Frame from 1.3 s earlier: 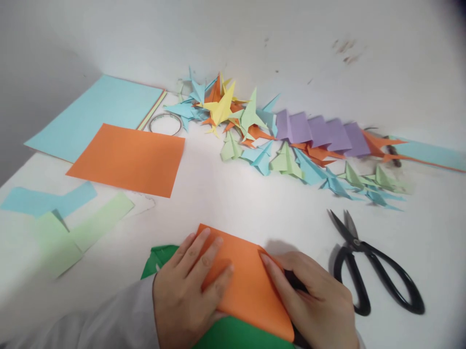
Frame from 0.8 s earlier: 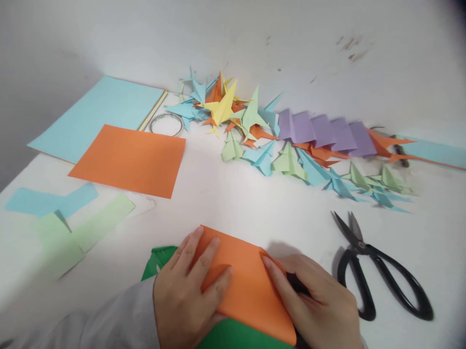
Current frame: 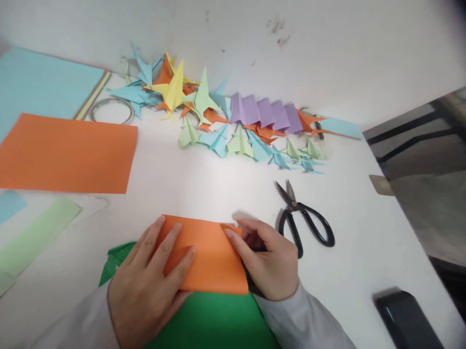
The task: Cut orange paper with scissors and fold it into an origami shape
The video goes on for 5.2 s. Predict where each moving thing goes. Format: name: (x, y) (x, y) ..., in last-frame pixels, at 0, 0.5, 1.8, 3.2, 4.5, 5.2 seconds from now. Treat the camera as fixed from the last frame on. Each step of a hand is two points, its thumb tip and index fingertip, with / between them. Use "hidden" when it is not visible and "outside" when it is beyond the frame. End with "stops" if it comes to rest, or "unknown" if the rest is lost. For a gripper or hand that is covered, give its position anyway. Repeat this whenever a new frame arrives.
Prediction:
folded orange paper: (206, 255) (203, 254) (199, 255) (197, 263) (197, 268) (195, 250)
left hand: (190, 281)/(193, 252) (189, 278)/(193, 251) (193, 293)/(196, 252) (186, 348)/(214, 295) (145, 304)/(162, 295) (191, 284)/(184, 273)
right hand: (233, 231)/(235, 221) (224, 287)/(238, 246) (208, 325)/(219, 250) (215, 308)/(218, 252) (192, 334)/(179, 284) (202, 275)/(191, 256)

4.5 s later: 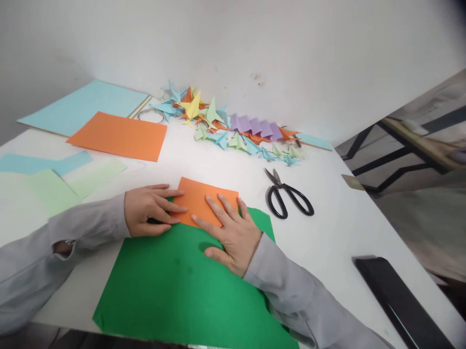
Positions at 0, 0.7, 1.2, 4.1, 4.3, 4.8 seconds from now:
folded orange paper: (207, 206) (206, 195) (196, 190) (197, 190) (218, 176) (218, 209)
left hand: (169, 224)/(179, 226) (202, 214)/(196, 215) (186, 198)/(186, 201) (197, 204)/(209, 200) (194, 187)/(178, 139) (209, 208)/(213, 195)
right hand: (201, 254)/(193, 216) (210, 213)/(202, 205) (222, 205)/(212, 193) (224, 206)/(213, 200) (250, 196)/(244, 189) (238, 193)/(235, 196)

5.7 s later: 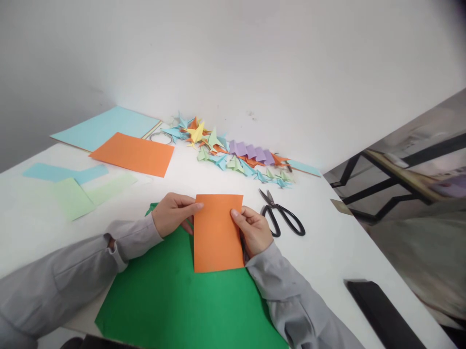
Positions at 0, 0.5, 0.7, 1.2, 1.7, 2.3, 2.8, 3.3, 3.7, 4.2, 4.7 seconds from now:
folded orange paper: (218, 233) (221, 241) (212, 230) (211, 250) (209, 249) (208, 249) (207, 249) (208, 248) (208, 248) (210, 254) (212, 244)
left hand: (207, 206)/(207, 215) (208, 213)/(199, 223) (202, 204)/(195, 213) (207, 214)/(202, 224) (206, 209)/(203, 216) (207, 210)/(201, 216) (206, 209)/(201, 216) (206, 210)/(200, 215) (206, 210)/(200, 216) (209, 214)/(204, 219) (206, 207)/(203, 210)
right hand: (232, 212)/(229, 214) (238, 209)/(236, 215) (238, 211)/(235, 213) (231, 211)/(232, 217) (230, 212)/(230, 218) (230, 212)/(230, 217) (230, 212)/(229, 217) (230, 211)/(230, 216) (231, 211)/(230, 216) (214, 216)/(223, 217) (232, 208)/(227, 216)

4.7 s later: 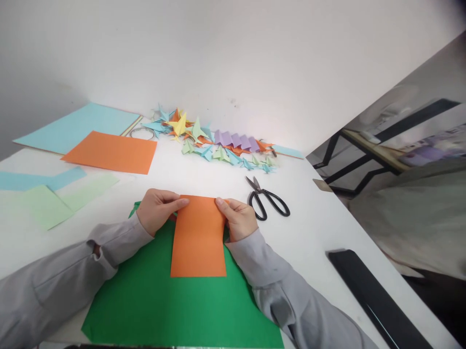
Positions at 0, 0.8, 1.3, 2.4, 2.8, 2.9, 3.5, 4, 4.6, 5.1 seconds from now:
folded orange paper: (199, 236) (196, 233) (199, 238) (198, 239) (200, 242) (199, 236) (201, 234) (205, 226) stops
left hand: (191, 200)/(189, 204) (188, 198)/(184, 204) (189, 199)/(185, 204) (190, 203)/(188, 212) (192, 205)/(189, 216) (190, 200)/(188, 208) (191, 198)/(188, 203) (201, 212)/(200, 220) (206, 213)/(200, 231) (206, 213)/(199, 229)
right hand: (216, 198)/(214, 206) (213, 200)/(221, 217) (217, 196)/(227, 220) (205, 208)/(214, 205) (203, 211)/(215, 199) (207, 209)/(218, 199) (203, 213)/(203, 206) (208, 206)/(210, 202) stops

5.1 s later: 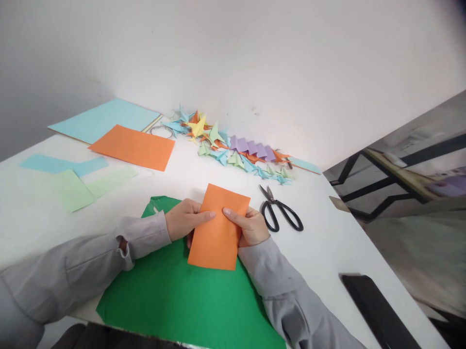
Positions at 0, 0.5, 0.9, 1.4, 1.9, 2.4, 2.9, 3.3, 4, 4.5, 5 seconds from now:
folded orange paper: (218, 227) (219, 226) (217, 216) (216, 223) (218, 227) (217, 234) (216, 213) (220, 207) (218, 207) (215, 198) (211, 191)
left hand: (222, 215)/(213, 230) (218, 212)/(210, 228) (213, 205)/(205, 221) (214, 211)/(204, 227) (216, 213)/(204, 229) (218, 217)/(205, 232) (210, 202)/(204, 217) (222, 220)/(209, 232) (213, 220)/(208, 229) (214, 212)/(201, 229) (208, 203)/(196, 219)
right hand: (224, 208)/(225, 204) (222, 210)/(223, 204) (228, 203)/(223, 206) (234, 201)/(239, 214) (243, 196)/(241, 217) (251, 193)/(245, 214) (224, 212)/(220, 211) (226, 208)/(223, 207) (223, 207)/(221, 208) (224, 205)/(227, 217) (230, 202)/(235, 222)

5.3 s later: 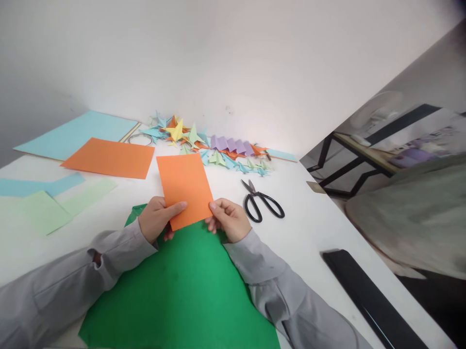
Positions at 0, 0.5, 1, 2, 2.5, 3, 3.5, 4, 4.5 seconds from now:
folded orange paper: (186, 191) (198, 208) (186, 207) (189, 202) (184, 204) (179, 196) (193, 200) (200, 196) (199, 199)
left hand: (189, 204)/(179, 225) (185, 217)/(200, 217) (190, 221)/(196, 223) (190, 218)/(195, 218) (184, 217)/(193, 219) (175, 206)/(181, 209) (177, 206)/(182, 208) (157, 184)/(160, 185) (178, 189)/(170, 173)
right hand: (210, 201)/(211, 211) (216, 215)/(208, 213) (202, 224)/(197, 223) (202, 219)/(196, 219) (201, 219)/(196, 219) (218, 210)/(210, 203) (211, 213)/(203, 212) (221, 207)/(214, 205) (222, 200)/(217, 205)

